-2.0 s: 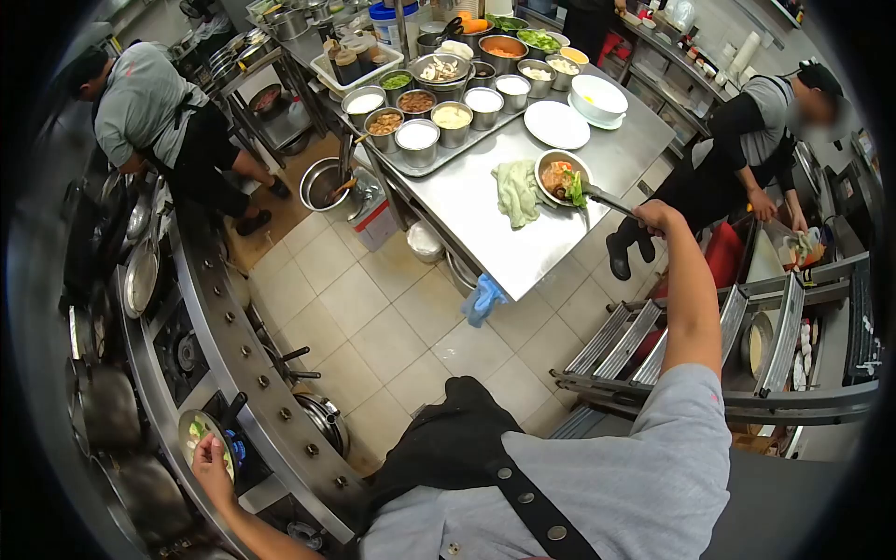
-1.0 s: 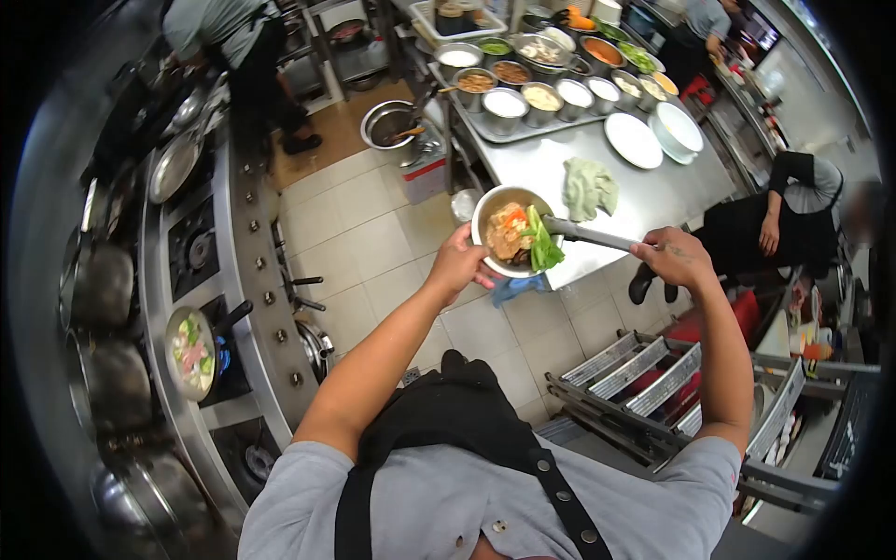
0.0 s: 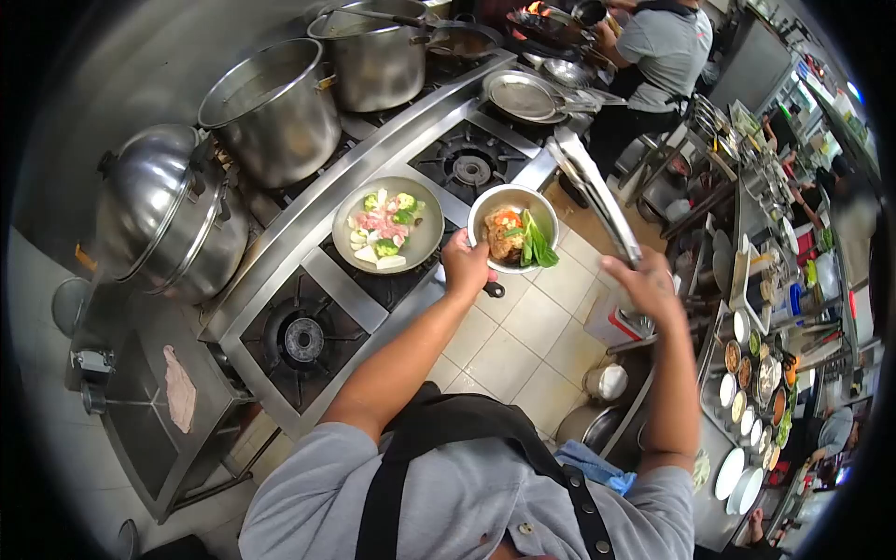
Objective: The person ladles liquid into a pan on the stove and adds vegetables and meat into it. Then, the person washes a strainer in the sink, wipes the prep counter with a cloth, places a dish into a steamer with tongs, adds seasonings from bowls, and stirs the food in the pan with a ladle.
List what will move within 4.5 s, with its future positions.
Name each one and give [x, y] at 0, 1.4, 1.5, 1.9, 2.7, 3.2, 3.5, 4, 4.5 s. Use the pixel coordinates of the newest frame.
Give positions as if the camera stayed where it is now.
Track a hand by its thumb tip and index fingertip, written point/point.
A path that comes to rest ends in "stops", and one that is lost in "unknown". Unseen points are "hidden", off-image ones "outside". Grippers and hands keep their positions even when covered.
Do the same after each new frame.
small metal bowl of food: [511, 228] [358, 233] [344, 251] [245, 267] [194, 262] [154, 206] [156, 178] [128, 186] [149, 211]
metal tongs: [598, 199] outside outside [291, 114] [207, 235] [203, 180] [207, 155] [156, 161] [158, 190]
bunch of leafy greens: [535, 242] outside outside hidden hidden hidden hidden hidden hidden
domed steel steamer lid: [144, 196] [144, 196] [144, 196] [144, 196] [144, 196] [144, 196] [152, 188] [114, 180] [101, 189]
left hand: [487, 243]/[485, 234] [346, 248]/[339, 241] [332, 266]/[324, 258] [209, 291]/[208, 280] [174, 271]/[181, 265] [105, 180]/[100, 183] [106, 160]/[101, 168] [58, 183]/[60, 191] [42, 211]/[47, 218]
right hand: [603, 265]/[620, 268] outside outside [330, 128]/[337, 119] [230, 209]/[212, 196] [228, 157]/[205, 137] [231, 133]/[208, 112] [168, 140]/[162, 130] [164, 185]/[165, 182]

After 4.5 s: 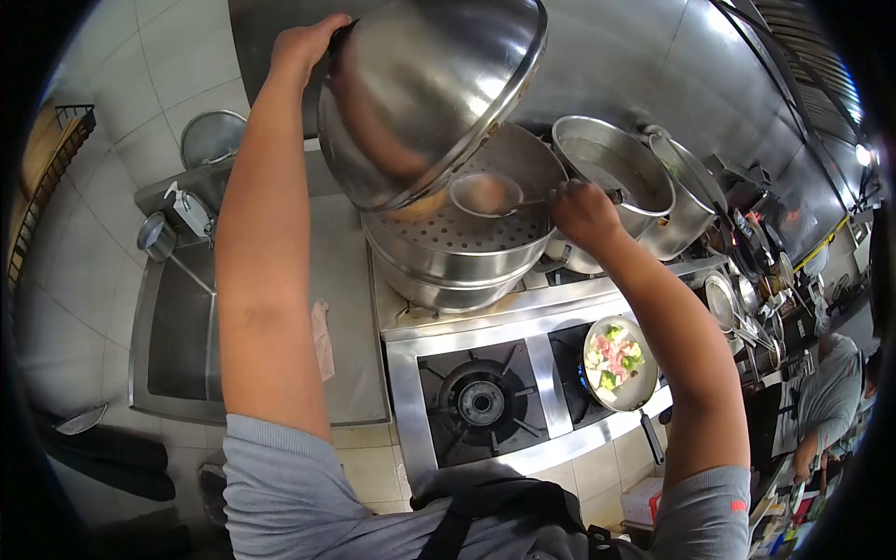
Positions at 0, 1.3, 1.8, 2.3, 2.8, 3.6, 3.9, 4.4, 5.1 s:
metal tongs: [543, 202] [534, 186] [530, 177] [533, 164] [532, 175] [520, 170] [521, 172] [514, 166] [523, 153]
left hand: [353, 18]/[330, 35] [343, 17]/[336, 39] [363, 18]/[337, 31] [368, 18]/[339, 38] [379, 18]/[351, 36] [341, 18]/[322, 39] [340, 16]/[323, 39] [339, 18]/[323, 37] [343, 23]/[317, 44]
right hand: [561, 209]/[561, 205] [560, 191]/[567, 186] [553, 187]/[561, 188] [556, 186]/[561, 183] [556, 189]/[561, 190] [546, 171]/[553, 169] [551, 174]/[555, 172] [544, 167]/[548, 163] [544, 160]/[550, 159]

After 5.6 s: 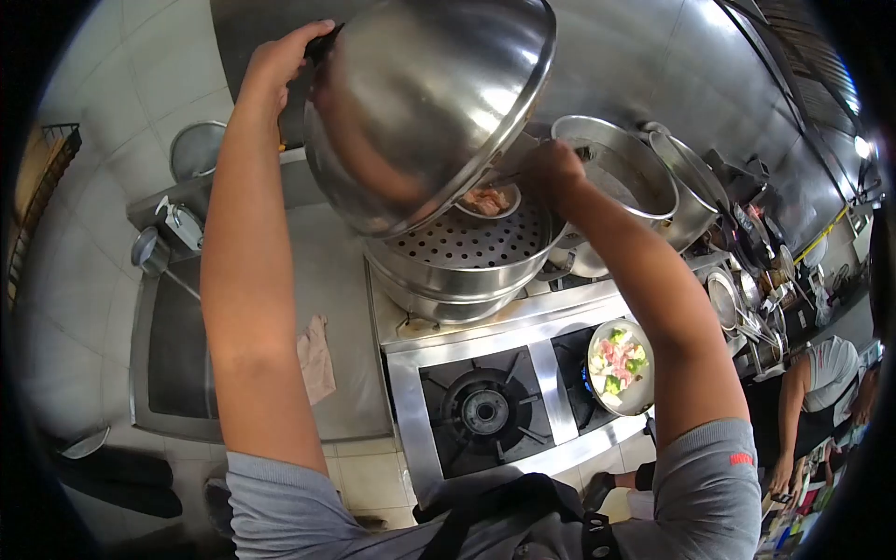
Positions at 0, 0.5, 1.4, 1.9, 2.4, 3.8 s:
metal tongs: [514, 169] [541, 160] [580, 204] [611, 235] [735, 455] outside
domed steel steamer lid: [427, 109] [427, 110] [431, 107] [448, 126] [467, 180] [526, 185]
left hand: [330, 23]/[309, 47] [329, 24]/[310, 45] [374, 18]/[346, 38] [414, 25]/[379, 40] [487, 91]/[445, 77] [643, 541]/[641, 533]
right hand: [538, 173]/[540, 170] [565, 171]/[578, 166] [587, 261]/[612, 244] [617, 280]/[620, 274] [725, 475]/[715, 464] [655, 559]/outside

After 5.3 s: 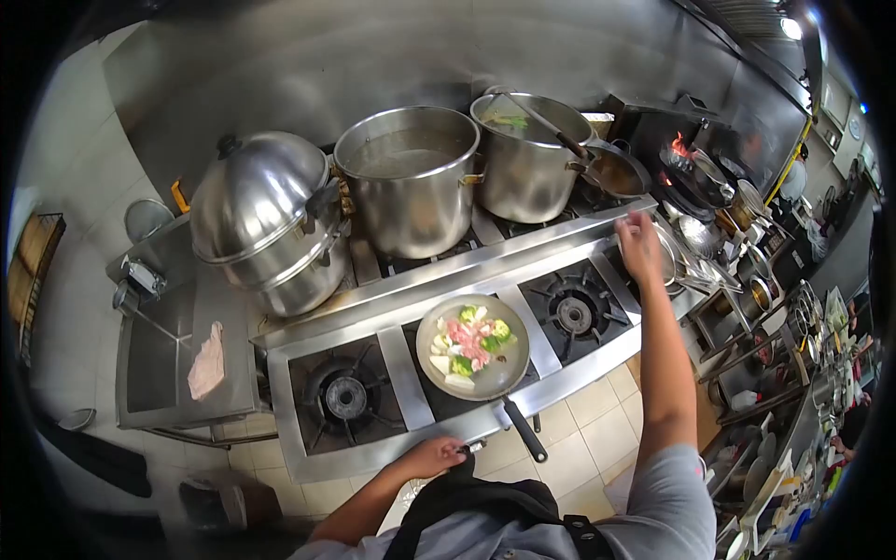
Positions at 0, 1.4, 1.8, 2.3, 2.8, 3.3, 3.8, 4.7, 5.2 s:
long metal ladle: [539, 120] [703, 267] [691, 475] [707, 492] [575, 537] outside outside outside outside
left hand: [463, 460]/[462, 447] [480, 441]/[485, 428] [598, 541]/[602, 528] outside outside outside unknown
right hand: [619, 225]/[630, 218] [662, 350]/[663, 345] [632, 546]/[636, 541] outside outside unknown

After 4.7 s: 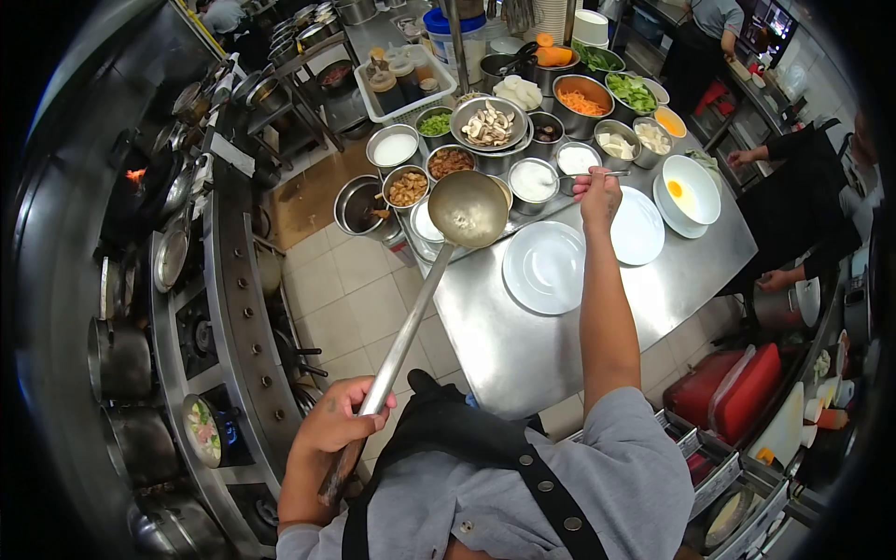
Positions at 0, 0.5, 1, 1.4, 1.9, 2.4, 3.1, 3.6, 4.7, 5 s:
long metal ladle: [417, 311] [414, 316] [343, 359] [335, 376] [348, 386] [360, 381] [359, 381] [359, 389] [356, 403] [361, 401]
small metal spoon: [577, 176] [529, 172] [520, 188] [526, 184] [524, 185] [459, 214] [466, 208] [467, 210] [561, 166] [576, 166]
left hand: [383, 425]/[392, 408] [384, 423]/[392, 409] [342, 465]/[346, 449] [340, 471]/[345, 456] [351, 476]/[355, 464] [366, 468]/[369, 455] [366, 468]/[370, 457] [369, 471]/[372, 461] [364, 478]/[368, 469] [367, 477]/[371, 469]
right hand: [596, 168]/[588, 171] [550, 162]/[541, 163] [532, 177]/[526, 183] [544, 174]/[536, 177] [540, 173]/[533, 177] [480, 203]/[472, 208] [479, 193]/[476, 199] [484, 196]/[476, 200] [575, 151]/[569, 157] [592, 155]/[585, 158]

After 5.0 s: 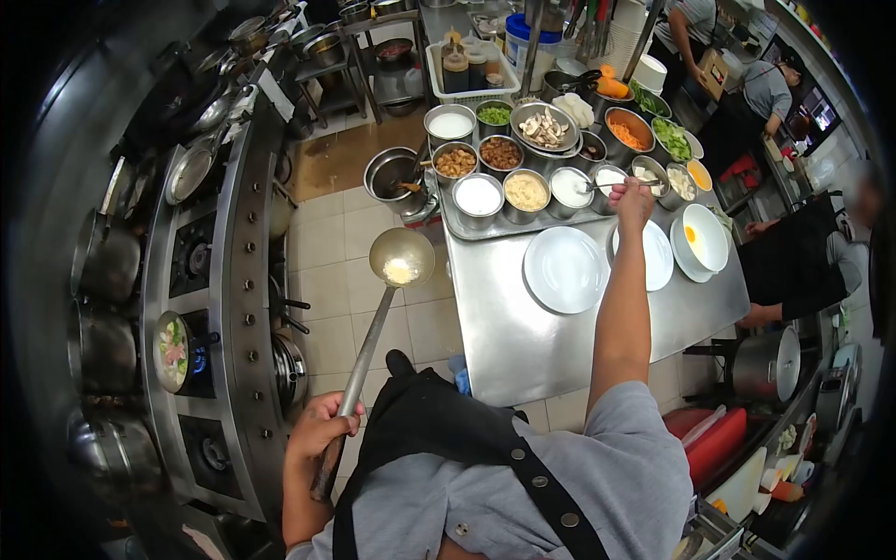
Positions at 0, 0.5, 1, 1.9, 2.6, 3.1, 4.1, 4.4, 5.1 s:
long metal ladle: [371, 340] [384, 345] [328, 348] [147, 338] [170, 331] [167, 334] [168, 362] [174, 368] [164, 370]
small metal spoon: [613, 185] [498, 200] [551, 162] hidden hidden hidden hidden hidden hidden
left hand: [355, 422]/[361, 414] [367, 429]/[374, 419] [310, 427]/[317, 418] [175, 355]/[180, 344] [255, 429]/[262, 430] [205, 340]/[216, 338] [201, 409]/[207, 411] [205, 416]/[211, 417] [209, 409]/[214, 412]
right hand: [630, 179]/[622, 180] [517, 189]/[512, 192] [544, 164]/[548, 170] [177, 368]/[179, 366] [200, 309]/[199, 305] [199, 311]/[192, 308] [203, 372]/[199, 361] [208, 370]/[204, 361] [188, 383]/[189, 382]

